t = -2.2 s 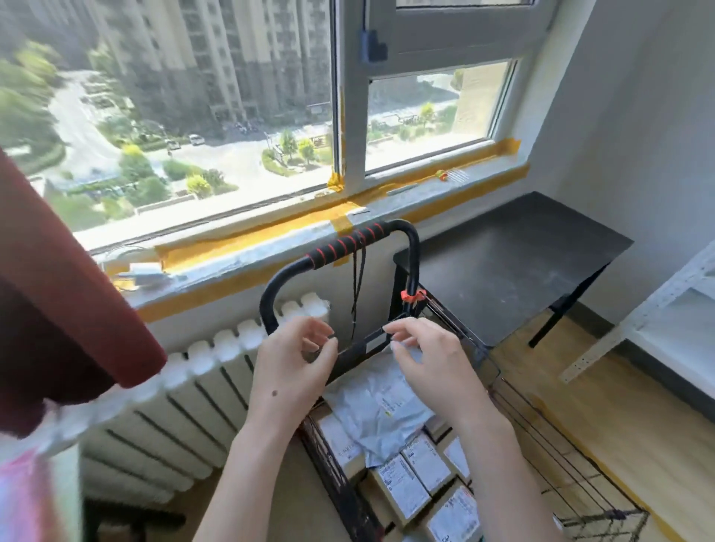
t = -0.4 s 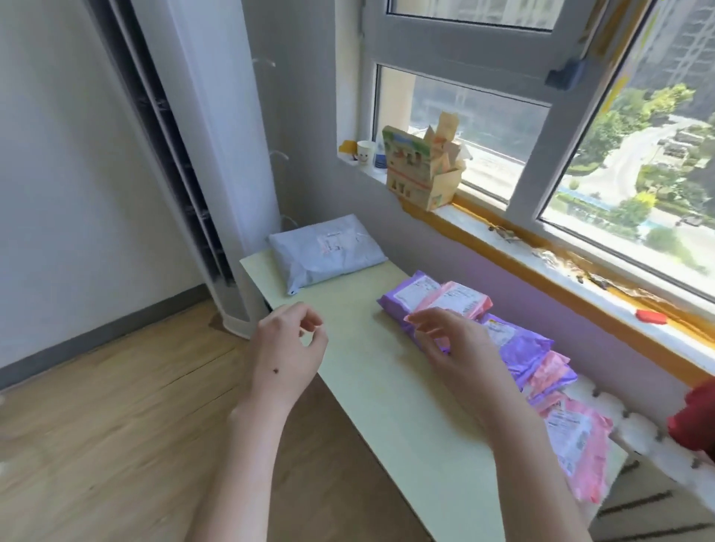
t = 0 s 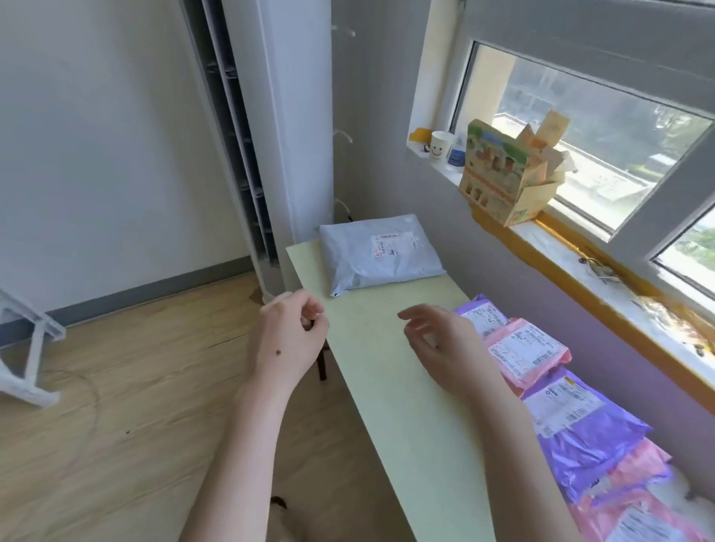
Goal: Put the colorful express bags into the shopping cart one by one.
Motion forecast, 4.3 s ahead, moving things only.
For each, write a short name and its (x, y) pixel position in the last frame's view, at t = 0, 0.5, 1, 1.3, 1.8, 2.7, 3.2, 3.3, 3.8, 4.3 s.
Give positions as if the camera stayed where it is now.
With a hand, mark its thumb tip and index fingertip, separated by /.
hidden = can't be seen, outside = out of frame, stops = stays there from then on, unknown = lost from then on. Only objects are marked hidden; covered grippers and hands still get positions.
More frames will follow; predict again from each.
large gray mailer bag: (380, 254) (380, 254) (380, 254) (380, 254) (376, 255) (373, 255) (379, 292) (377, 303) (357, 468) outside
left hand: (318, 313)/(323, 315) (274, 235)/(278, 239) (309, 217)/(313, 220) (329, 218)/(330, 222) (348, 227)/(358, 226) (358, 223)/(365, 222) (372, 242)/(375, 238) (375, 252)/(375, 245) (374, 363)/(371, 353) outside/(463, 527)
right hand: (409, 329)/(397, 319) (342, 252)/(335, 247) (350, 245)/(354, 236) (362, 256)/(384, 252) (372, 272)/(400, 278) (351, 276)/(363, 285) (338, 332)/(352, 331) (330, 350)/(341, 345) outside outside

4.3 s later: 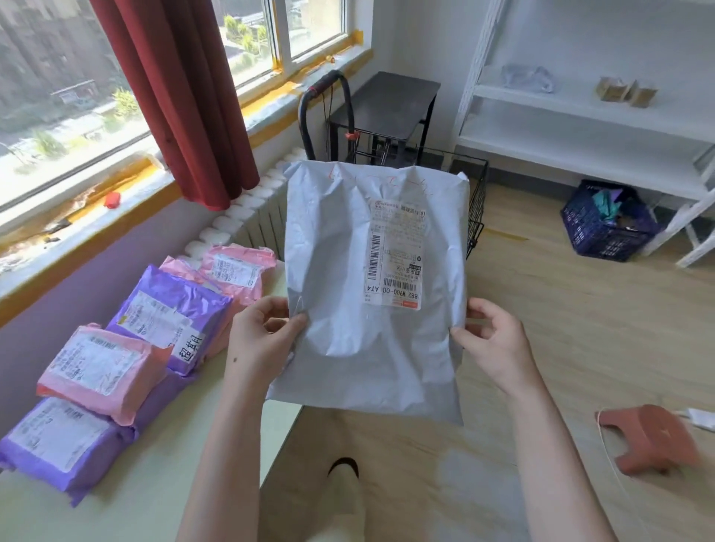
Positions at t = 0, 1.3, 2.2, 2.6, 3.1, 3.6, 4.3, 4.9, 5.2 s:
large gray mailer bag: (374, 288) (408, 152) (379, 156) (373, 177) (368, 196) (363, 197) (362, 196) (365, 187) (365, 189)
left hand: (308, 317)/(300, 315) (373, 161)/(372, 160) (351, 153)/(353, 151) (355, 174)/(346, 173) (353, 195)/(344, 191) (378, 196)/(361, 189) (377, 201)/(360, 190) (369, 190)/(361, 183) (367, 156)/(368, 157)
right hand: (450, 327)/(452, 304) (448, 161)/(449, 146) (406, 165)/(406, 160) (395, 185)/(397, 183) (387, 206)/(389, 200) (383, 204)/(387, 206) (368, 203)/(371, 185) (377, 182)/(378, 179) (384, 159)/(379, 158)

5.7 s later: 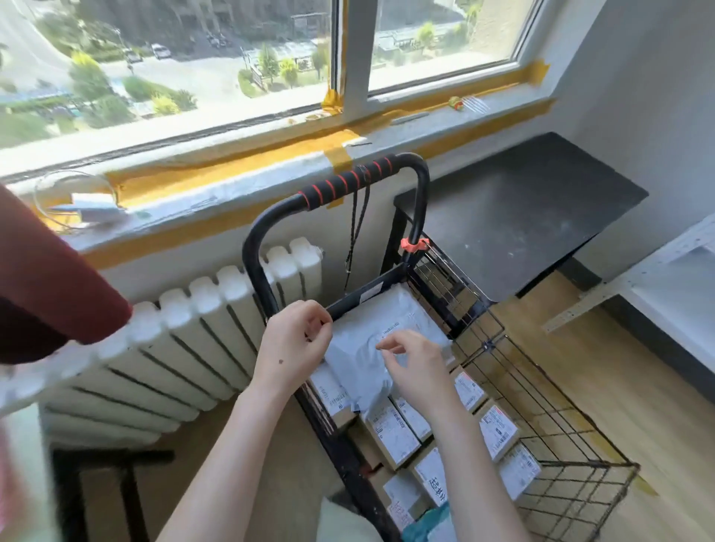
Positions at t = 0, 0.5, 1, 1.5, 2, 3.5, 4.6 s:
left hand: (322, 326)/(329, 327) (91, 501)/(86, 509) outside unknown
right hand: (386, 349)/(376, 351) (182, 470)/(165, 469) outside outside unknown

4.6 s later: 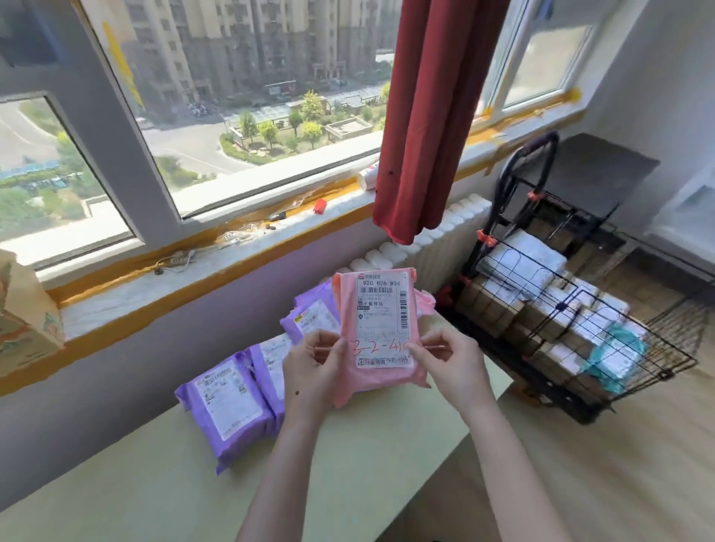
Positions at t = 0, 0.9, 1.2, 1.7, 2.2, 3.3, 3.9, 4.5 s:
small pink mailer bag: (378, 330) (679, 356) (705, 348) (677, 284) (656, 263) (577, 331) (590, 328) (584, 346)
left hand: (342, 340)/(345, 346) (638, 352)/(645, 360) (663, 339)/(672, 346) (651, 276)/(647, 277) (639, 256)/(616, 240) (561, 315)/(559, 316) (572, 316)/(573, 316) (565, 332)/(562, 334)
right hand: (409, 348)/(418, 351) (700, 386)/outside outside (693, 308)/(706, 305) (682, 274)/(686, 271) (588, 331)/(585, 328) (604, 330)/(606, 330) (602, 354)/(600, 345)

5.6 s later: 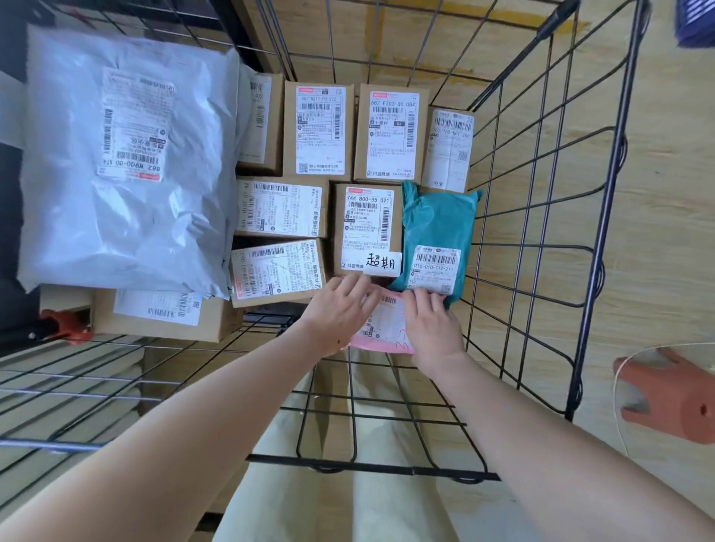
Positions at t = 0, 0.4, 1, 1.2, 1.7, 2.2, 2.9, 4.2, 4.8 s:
small pink mailer bag: (380, 321) (389, 317) (396, 320) (396, 321) (399, 331) stops
left hand: (353, 328)/(377, 280) (365, 336)/(374, 271) (368, 336)/(381, 282) (358, 335)/(378, 278) (335, 324)/(341, 322) outside unknown
right hand: (418, 352)/(409, 293) (435, 336)/(424, 286) (426, 339)/(438, 291) (425, 343)/(431, 292) (425, 345)/(413, 307) outside/(215, 531) unknown

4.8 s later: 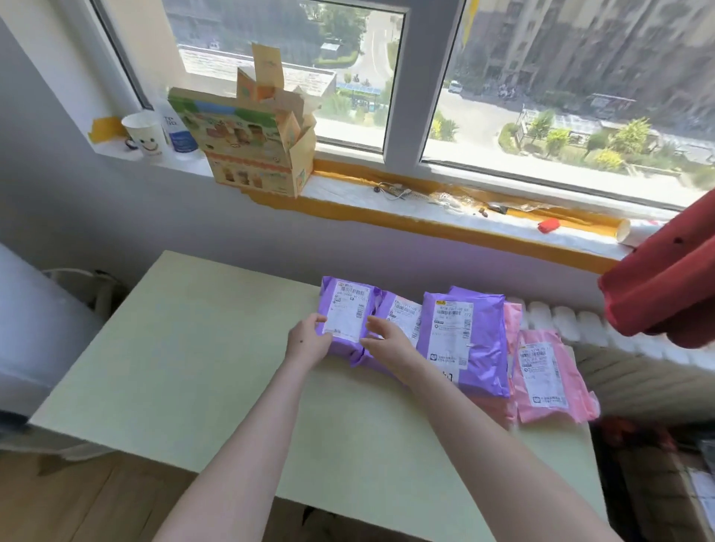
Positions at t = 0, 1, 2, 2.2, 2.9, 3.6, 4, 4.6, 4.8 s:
small purple mailer bag: (345, 315) (344, 301) outside outside outside outside outside outside outside
left hand: (326, 335)/(324, 320) (310, 306)/(309, 313) (658, 416)/(652, 422) outside outside outside outside outside outside
right hand: (364, 344)/(368, 321) (356, 326)/(365, 310) outside outside unknown

